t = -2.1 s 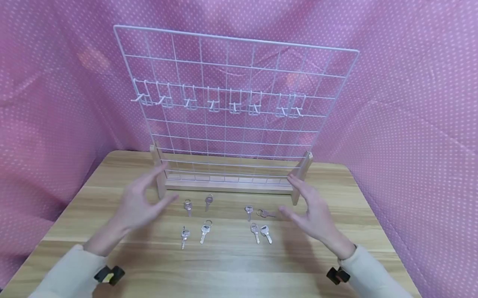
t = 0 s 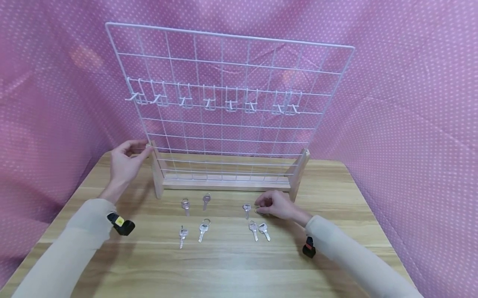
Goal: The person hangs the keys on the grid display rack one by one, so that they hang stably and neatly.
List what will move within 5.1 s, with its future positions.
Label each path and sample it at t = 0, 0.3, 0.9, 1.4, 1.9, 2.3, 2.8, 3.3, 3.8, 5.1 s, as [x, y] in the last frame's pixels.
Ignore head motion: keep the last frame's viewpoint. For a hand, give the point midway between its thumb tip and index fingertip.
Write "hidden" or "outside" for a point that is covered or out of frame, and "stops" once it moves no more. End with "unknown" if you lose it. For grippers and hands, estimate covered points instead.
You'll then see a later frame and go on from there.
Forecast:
silver key with ring: [261, 211] [261, 211] [266, 211] [270, 201] [285, 166] [294, 142] [296, 122] [293, 121] stops
right hand: [253, 207] [254, 210] [259, 206] [270, 194] [285, 163] [294, 139] [297, 118] [295, 116] [279, 161] [257, 228]

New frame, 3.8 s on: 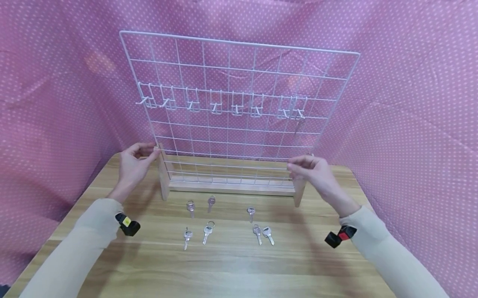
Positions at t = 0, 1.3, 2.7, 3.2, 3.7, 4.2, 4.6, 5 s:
silver key with ring: [268, 234] [268, 234] [271, 235] [268, 223] [274, 192] [276, 159] [285, 136] [284, 131]
right hand: [284, 165] [261, 232] [263, 233] [265, 219] [273, 190] [277, 154] [285, 128] [285, 123]

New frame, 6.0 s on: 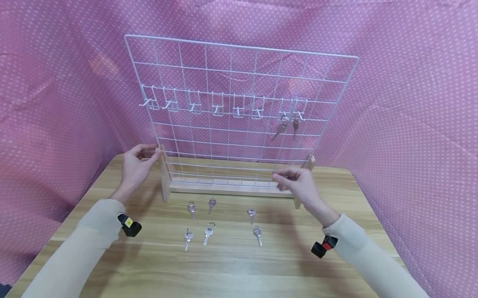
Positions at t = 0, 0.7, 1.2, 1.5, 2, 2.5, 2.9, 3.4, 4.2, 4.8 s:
silver key with ring: [258, 235] [258, 235] [258, 235] [257, 235] [259, 236] [261, 237] [257, 226] [257, 200] [257, 149] [261, 128]
right hand: [271, 175] [257, 221] [253, 228] [251, 229] [254, 229] [255, 229] [256, 220] [257, 193] [259, 140] [262, 120]

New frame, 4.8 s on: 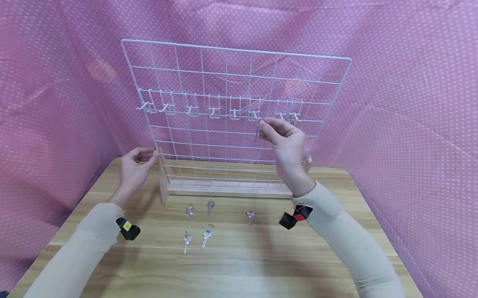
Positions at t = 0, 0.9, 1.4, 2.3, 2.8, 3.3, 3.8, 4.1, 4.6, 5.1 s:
silver key with ring: [250, 215] [250, 215] [250, 215] [249, 216] [249, 217] [248, 217] [247, 216] [247, 212] [243, 195] [241, 167]
right hand: [259, 122] [257, 133] [254, 173] [246, 214] [244, 215] [243, 214] [245, 211] [245, 205] [242, 190] [242, 158]

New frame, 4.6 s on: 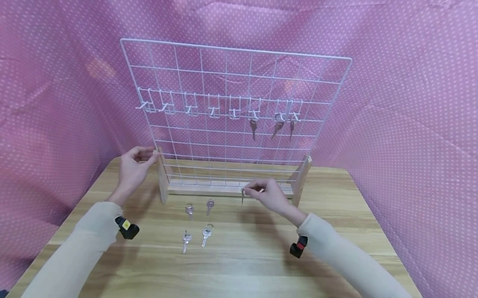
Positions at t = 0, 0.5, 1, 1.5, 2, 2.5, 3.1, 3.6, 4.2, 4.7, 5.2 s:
silver key with ring: [243, 195] [241, 167] [236, 141] [233, 126] stops
left hand: [153, 151] [153, 151] [154, 151] [153, 151] [154, 151] [153, 152] [154, 152] [153, 152] [153, 151] [153, 160] [175, 207]
right hand: [241, 190] [241, 158] [237, 135] [234, 120] [234, 120] [252, 146] [297, 165] [309, 164] [306, 159] stops

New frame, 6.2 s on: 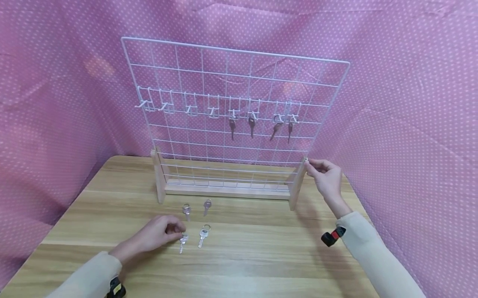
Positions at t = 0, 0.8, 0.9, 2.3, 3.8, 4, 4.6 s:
silver key with ring: [183, 242] [183, 231] [183, 221] [211, 124] stops
left hand: [181, 234] [178, 224] [178, 217] [205, 119] [203, 209] [202, 220] [205, 228]

